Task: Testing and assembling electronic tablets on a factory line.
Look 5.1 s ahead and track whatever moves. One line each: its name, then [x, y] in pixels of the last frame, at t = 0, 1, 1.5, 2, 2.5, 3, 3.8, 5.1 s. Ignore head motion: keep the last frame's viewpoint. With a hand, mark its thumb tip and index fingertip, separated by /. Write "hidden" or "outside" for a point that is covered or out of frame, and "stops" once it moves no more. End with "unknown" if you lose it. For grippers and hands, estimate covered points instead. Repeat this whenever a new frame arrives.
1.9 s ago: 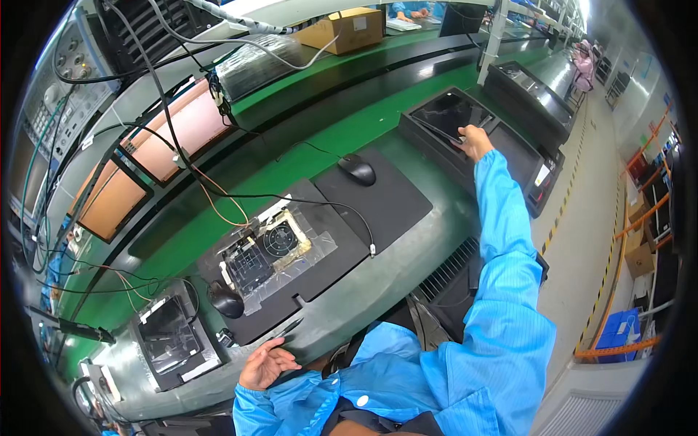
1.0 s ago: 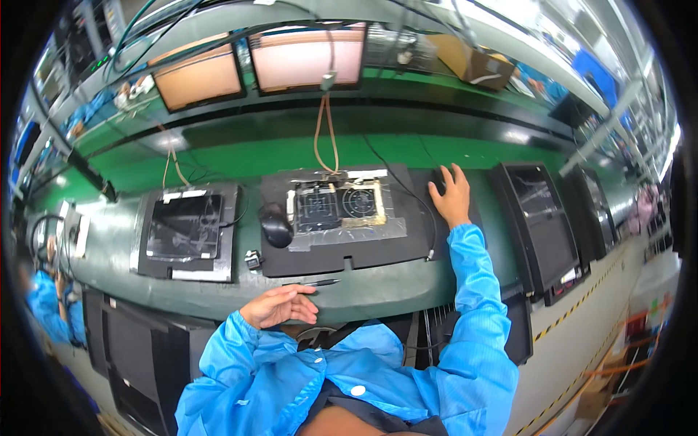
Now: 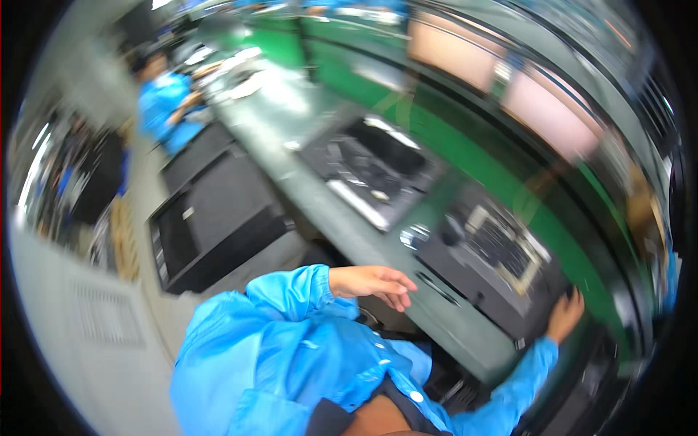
black tablet: [174, 240] [164, 241] [199, 261] [276, 294] [430, 329] [419, 312] [399, 313] [398, 323]
black USB cable: [543, 294] [543, 294] [543, 294] [543, 294] [543, 294] [541, 296] [527, 314] [488, 282]
left hand: [404, 293]/[416, 294] [164, 220]/[160, 196] [157, 188]/[151, 174] unknown
right hand: [567, 301]/[578, 290] [561, 293]/[572, 285] [561, 297]/[574, 289] [570, 300]/[590, 300] [454, 366]/[465, 356] [516, 336]/[505, 334] [514, 340]/[509, 342] [435, 315]/[435, 310]

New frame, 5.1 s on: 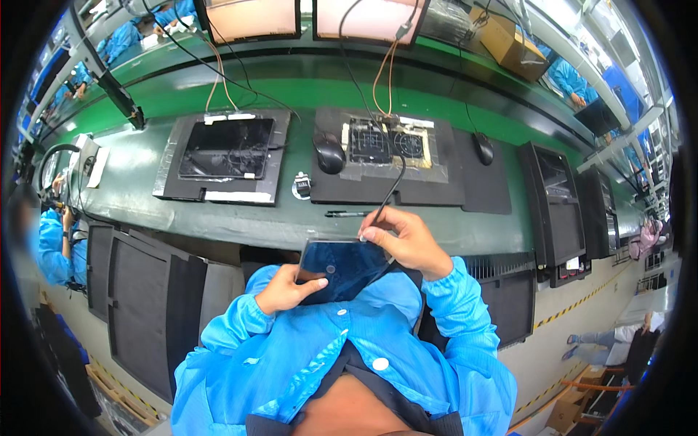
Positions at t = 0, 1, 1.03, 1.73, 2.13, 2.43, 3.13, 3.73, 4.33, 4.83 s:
black tablet: [344, 267] [407, 154] [406, 153] [401, 152] [398, 152] [388, 150] stops
black USB cable: [397, 180] [461, 156] [461, 156] [461, 156] [461, 156] hidden hidden hidden hidden hidden
black USB cable: [297, 125] [297, 125] [297, 125] [297, 125] [297, 125] [297, 125] [297, 125] [290, 114] [285, 118] [286, 123]
left hand: [326, 288]/[324, 282] [372, 190]/[349, 144] [373, 192]/[349, 145] [366, 188]/[356, 151] [367, 185]/[355, 150] [368, 222]/[361, 214] [308, 219]/[299, 231] [227, 191]/[253, 184] [226, 163]/[239, 156] [224, 179]/[226, 167]
right hand: [367, 238]/[365, 234] [453, 160]/[445, 159] [449, 159]/[440, 158] [431, 195]/[442, 176] [429, 192]/[443, 176] [479, 182]/[479, 178] [484, 182]/[482, 179] [282, 157]/[283, 142] [273, 152]/[281, 142] [276, 166]/[282, 141]

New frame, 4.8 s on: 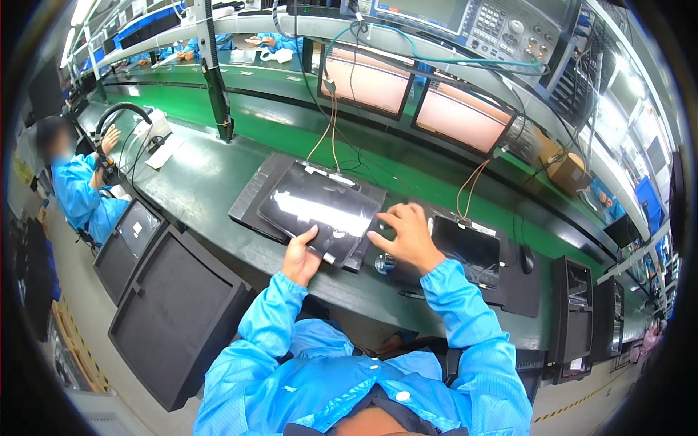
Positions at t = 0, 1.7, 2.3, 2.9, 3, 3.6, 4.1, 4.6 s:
black tablet: [321, 213] [480, 311] [480, 314] [477, 316] [477, 313] [480, 312] [477, 317] [475, 314]
black foam tray: [178, 316] [178, 316] [178, 316] [176, 302] [173, 271] [212, 174] [209, 168] [230, 172]
left hand: [316, 230]/[318, 220] [387, 299]/[388, 296] [373, 295]/[373, 287] [212, 326]/[207, 313] [206, 307]/[201, 296] [206, 206]/[199, 196] [214, 209]/[209, 197] [241, 206]/[236, 188]
right hand: [376, 239]/[386, 218] [514, 306]/[521, 296] [518, 306]/[523, 297] [517, 304]/[521, 294] [516, 303]/[520, 293] [518, 306]/[522, 297] [511, 308]/[518, 299] [507, 307]/[515, 297]

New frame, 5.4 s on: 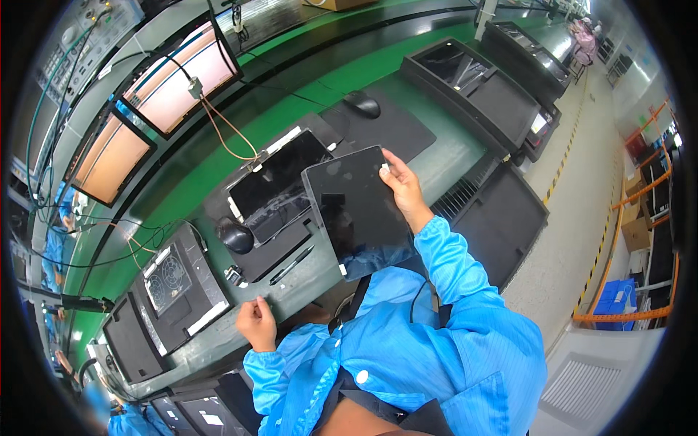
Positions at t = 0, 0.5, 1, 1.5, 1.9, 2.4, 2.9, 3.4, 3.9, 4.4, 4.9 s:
black tablet: [358, 213] [359, 212] [360, 213] [359, 214] [360, 213] [360, 214] [359, 213] [439, 139] [507, 107] [494, 93] [494, 113]
left hand: [259, 300]/[261, 309] [262, 301]/[265, 312] [264, 300]/[265, 311] [264, 301]/[265, 311] [265, 300]/[265, 312] [265, 300]/[265, 312] [263, 301]/[264, 312] [254, 307]/[256, 317] [251, 307]/[254, 319] [251, 311]/[255, 324] [220, 377]/[214, 378]
right hand: [383, 173]/[383, 153] [386, 172]/[387, 152] [386, 172]/[387, 152] [386, 172]/[387, 152] [386, 172]/[388, 152] [386, 172]/[387, 152] [386, 174]/[387, 153] [478, 120]/[484, 109] [537, 101]/[545, 102] [501, 98]/[510, 101] [363, 178]/[358, 169]

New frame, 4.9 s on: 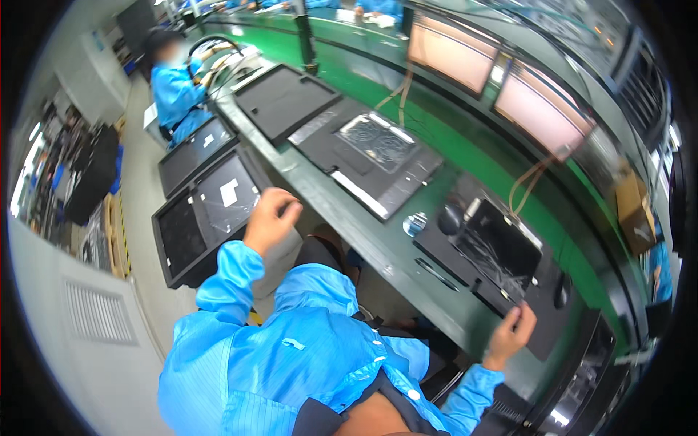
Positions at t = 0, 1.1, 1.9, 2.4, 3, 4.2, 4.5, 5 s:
black tablet: [228, 195] [228, 195] [229, 195] [231, 195] [204, 176] [305, 240] [305, 260] [310, 257]
black USB cable: [437, 168] [437, 168] [437, 168] [437, 168] [434, 170] [422, 156] [408, 160] [411, 156]
left hand: [296, 211]/[292, 204] [179, 192]/[194, 205] [206, 200]/[208, 198] [207, 200]/[211, 197] [186, 191]/[197, 185] [336, 275]/[337, 296] [336, 286]/[332, 306] [330, 288]/[319, 304]
right hand: [519, 315]/[525, 308] [445, 211]/[456, 197] [443, 211]/[455, 197] [444, 211]/[454, 199] [435, 192]/[436, 183] [388, 229]/[376, 212] [381, 243]/[362, 227] [384, 244]/[367, 231]

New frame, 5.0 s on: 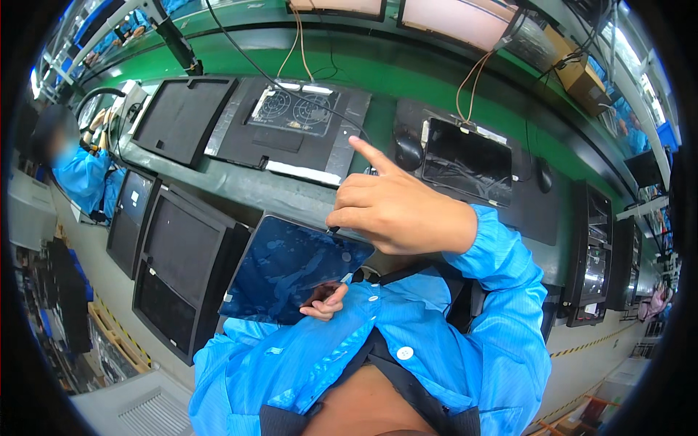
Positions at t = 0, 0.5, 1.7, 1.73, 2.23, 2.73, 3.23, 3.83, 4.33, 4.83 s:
black tablet: [292, 271] [293, 260] [303, 121] [304, 122] [302, 121] stops
black USB cable: [344, 120] [336, 113] [372, 114] stops
left hand: [328, 289]/[328, 310] [331, 285]/[332, 305] [268, 145]/[270, 139] [272, 144]/[272, 138] [277, 143]/[253, 140] [300, 157]/[265, 131] [278, 149]/[265, 134] [265, 145]/[254, 131] [258, 142]/[248, 131] [251, 139]/[248, 132]
right hand: [362, 228]/[338, 227] [341, 216]/[338, 210] [338, 133]/[334, 136] [338, 134]/[334, 140] [327, 168]/[324, 141] [345, 198]/[345, 173] [526, 247]/[535, 240] [520, 249]/[524, 246] stops

